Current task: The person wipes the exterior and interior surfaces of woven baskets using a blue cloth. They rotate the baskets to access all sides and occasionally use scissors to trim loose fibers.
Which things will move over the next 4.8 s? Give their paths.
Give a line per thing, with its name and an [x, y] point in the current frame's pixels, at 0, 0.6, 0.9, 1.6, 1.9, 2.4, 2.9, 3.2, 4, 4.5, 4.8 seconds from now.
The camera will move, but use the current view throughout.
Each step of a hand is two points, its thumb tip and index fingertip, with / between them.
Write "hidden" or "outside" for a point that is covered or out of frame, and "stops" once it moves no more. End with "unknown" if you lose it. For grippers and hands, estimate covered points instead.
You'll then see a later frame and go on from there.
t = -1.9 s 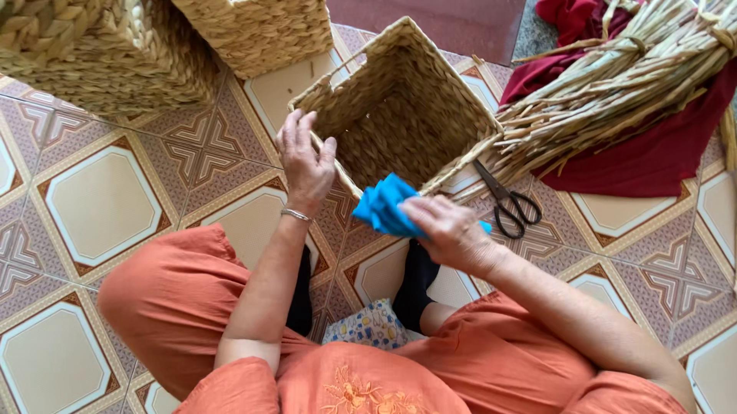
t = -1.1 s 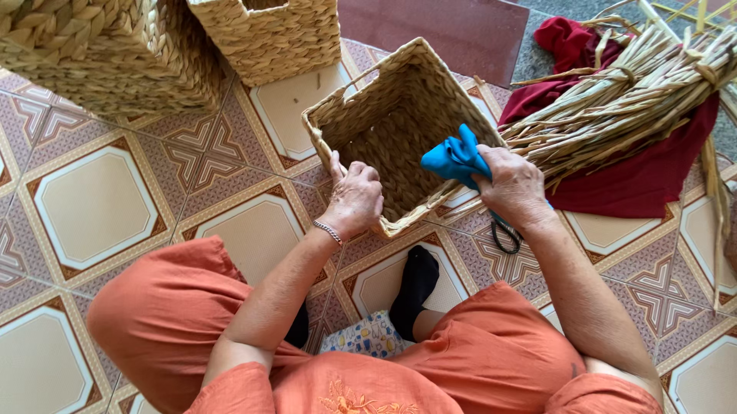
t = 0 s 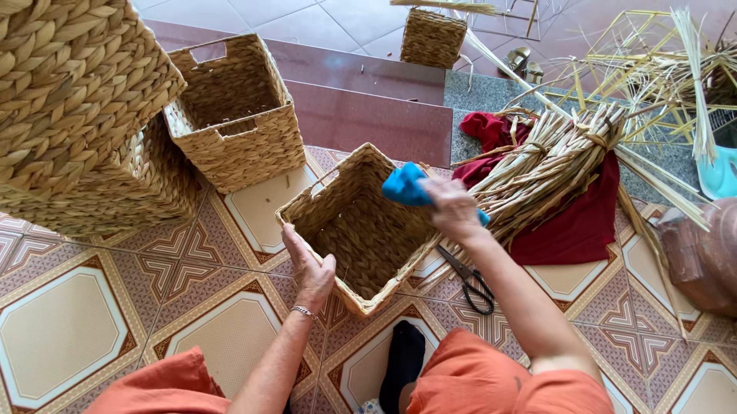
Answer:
blue cloth: [410, 187] [419, 195] [408, 188] [450, 208] [464, 198] [387, 259] [350, 257] [372, 173] [319, 237] [355, 158] [393, 202]
woven square basket: [362, 228] [359, 226] [359, 227] [359, 228] [367, 225] [348, 233] [360, 234] [351, 244] [353, 241] [349, 250] [354, 249]
left hand: [330, 254]/[283, 222] [324, 259]/[284, 226] [322, 259]/[282, 225] [320, 260]/[282, 226] [316, 260]/[284, 224] [297, 245]/[315, 232] [309, 240]/[316, 230] [294, 245]/[302, 236] [289, 247]/[299, 240] [283, 245]/[300, 241] [270, 212]/[293, 210]
right hand: [438, 199]/[421, 177] [443, 210]/[426, 195] [430, 200]/[416, 184] [449, 216]/[441, 202] [463, 207]/[456, 196] [401, 268]/[391, 247] [375, 265]/[355, 253] [394, 185]/[379, 164] [341, 259]/[327, 242] [379, 163]/[366, 144] [418, 223]/[406, 197]

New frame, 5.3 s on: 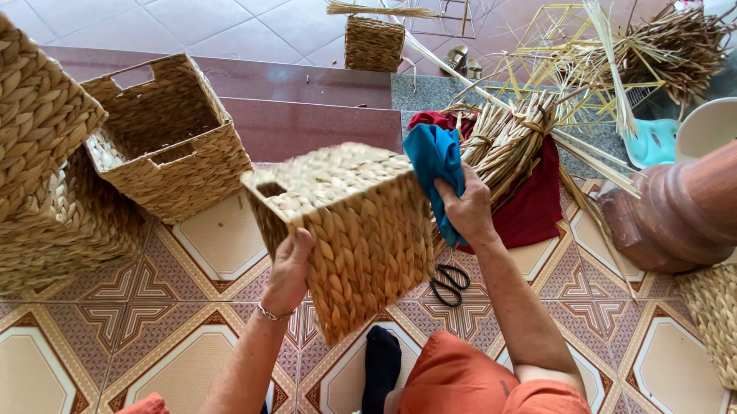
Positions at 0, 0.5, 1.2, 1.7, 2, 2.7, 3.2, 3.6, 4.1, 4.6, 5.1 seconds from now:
blue cloth: [438, 173] [321, 264] [348, 228] [295, 268] [383, 162] [374, 170] [423, 183] [411, 184] [372, 193] [316, 248] [304, 275]
woven square basket: [343, 233] [340, 219] [340, 239] [351, 232] [353, 241] [354, 245] [355, 241] [339, 223] [339, 229] [350, 233] [351, 242]
left hand: [300, 229]/[322, 233] [307, 260]/[323, 251] [298, 263]/[317, 257] [302, 268]/[317, 258] [304, 266]/[321, 258] [267, 228]/[300, 223] [260, 213]/[299, 205] [312, 230]/[321, 235] [305, 264]/[332, 262] [294, 252]/[297, 242] [278, 236]/[294, 238]
right hand: [438, 181]/[448, 161] [352, 272]/[329, 257] [381, 233]/[368, 226] [323, 268]/[305, 259] [403, 169]/[400, 159] [389, 178]/[391, 160] [422, 184]/[419, 178] [414, 190]/[421, 176] [394, 199]/[389, 187] [341, 255]/[322, 236] [333, 294]/[310, 278]

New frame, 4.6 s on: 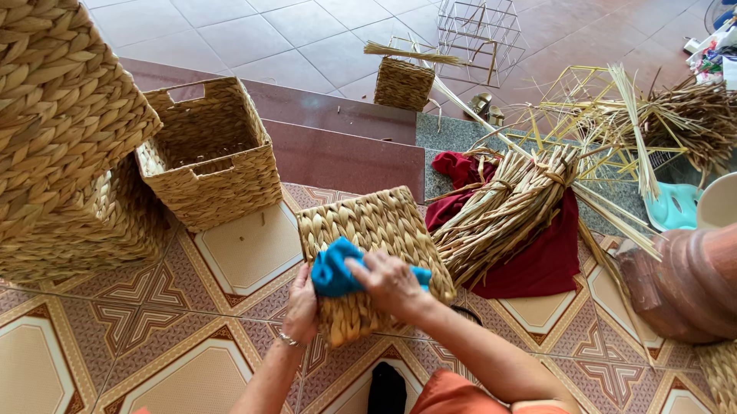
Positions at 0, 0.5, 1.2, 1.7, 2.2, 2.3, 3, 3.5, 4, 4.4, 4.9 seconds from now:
blue cloth: [340, 268] [327, 294] [363, 277] [441, 222] [472, 245] [469, 243] [432, 241] [473, 249] [458, 255] [404, 249] [416, 242]
woven square basket: [371, 258] [370, 266] [370, 253] [373, 258] [374, 243] [375, 243] [377, 251] [385, 252] [374, 234] [346, 223] [353, 225]
left hand: [315, 270]/[317, 260] [301, 252]/[315, 256] [309, 242]/[319, 239] [309, 239]/[320, 240] [299, 271]/[306, 284] [316, 264]/[315, 278] [369, 255]/[362, 260] [331, 275]/[299, 257] [321, 244]/[311, 201] [340, 215]/[349, 180] [338, 207]/[340, 178]
right hand: [363, 278]/[348, 257] [353, 316]/[333, 297] [392, 294]/[371, 273] [436, 221]/[439, 204] [467, 249]/[463, 232] [466, 246]/[461, 233] [441, 254]/[451, 236] [471, 254]/[474, 240] [457, 254]/[458, 239] [407, 268]/[412, 248] [431, 247]/[429, 232]

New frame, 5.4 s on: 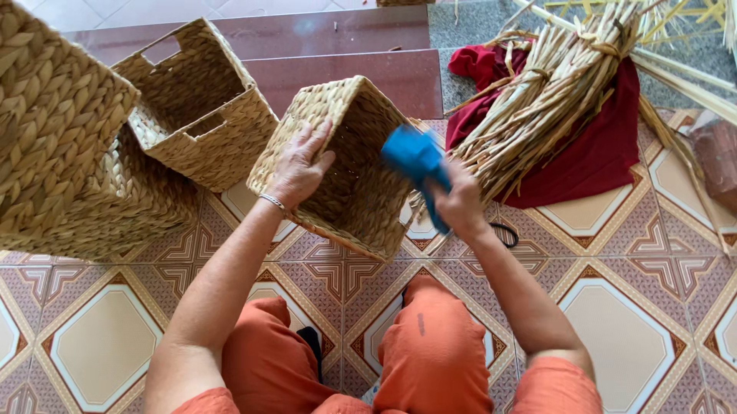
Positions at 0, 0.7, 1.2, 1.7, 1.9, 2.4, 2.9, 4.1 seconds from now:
blue cloth: [417, 162] [454, 161] [317, 208] [298, 211] [355, 241] [374, 152] [393, 184] [362, 232]
woven square basket: [336, 166] [342, 181] [353, 160] [346, 156] [343, 153] [344, 171] [351, 171] [349, 162]
left hand: [334, 156]/[329, 120] [346, 175]/[337, 138] [324, 240]/[321, 155] [271, 157]/[299, 143] [302, 189]/[298, 146] [322, 181]/[322, 158] [328, 179]/[332, 163] [333, 196]/[328, 161]
right hand: [428, 180]/[425, 169] [448, 169]/[456, 155] [340, 237]/[324, 210] [330, 230]/[310, 212] [382, 251]/[355, 240] [389, 163]/[372, 146] [395, 191]/[397, 190] [341, 218]/[332, 208]

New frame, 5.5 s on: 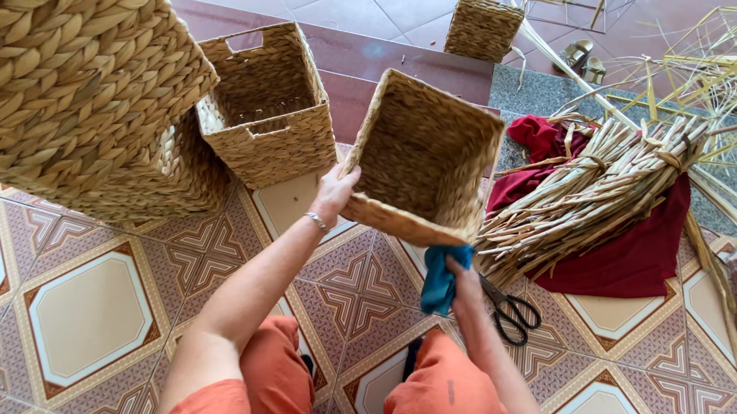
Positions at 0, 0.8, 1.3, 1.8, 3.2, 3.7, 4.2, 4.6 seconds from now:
blue cloth: [443, 274] [499, 262] outside outside outside outside [728, 332] [557, 233]
woven square basket: [423, 159] [377, 78] stops
woven square basket: hidden outside outside outside outside outside [583, 228] [429, 220]
right hand: [447, 258]/[444, 250] [495, 265]/[497, 254] outside outside outside outside [685, 344]/[676, 297] [538, 238]/[548, 215]

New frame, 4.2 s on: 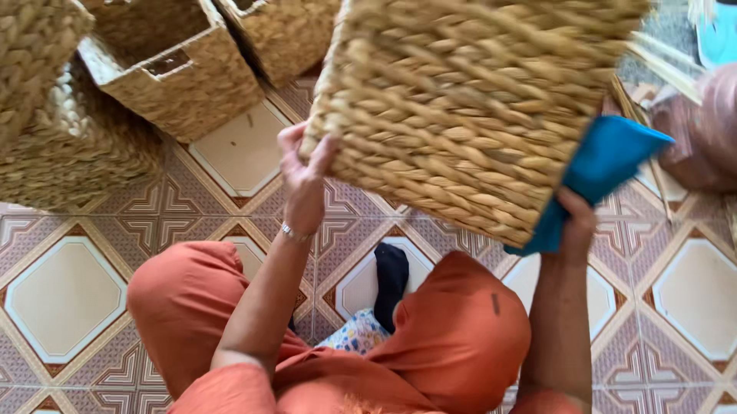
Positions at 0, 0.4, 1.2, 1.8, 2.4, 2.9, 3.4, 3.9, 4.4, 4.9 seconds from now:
blue cloth: [593, 173] [453, 126] [417, 104] [350, 73] [294, 120] [266, 239] [450, 136] [404, 141] [309, 237] [277, 214]
woven square basket: [466, 109] [336, 138] [336, 157] [347, 167] [348, 160] [347, 143] [332, 160] [289, 155] [287, 144] [295, 168]
left hand: [326, 138]/[313, 126] [276, 219]/[264, 211] [331, 265]/[302, 245] [333, 268]/[302, 250] [332, 267]/[303, 248] [274, 235]/[294, 226] [315, 246]/[272, 204] [221, 166]/[198, 138] [216, 157]/[199, 139] [221, 164]/[210, 150]
right hand: [561, 193]/[555, 158] [438, 134]/[445, 113] [414, 119]/[427, 100] [373, 79]/[366, 76] [328, 125]/[309, 118] [296, 244]/[273, 229] [433, 148]/[452, 125] [401, 166]/[406, 139] [354, 233]/[318, 220] [315, 239]/[289, 218]

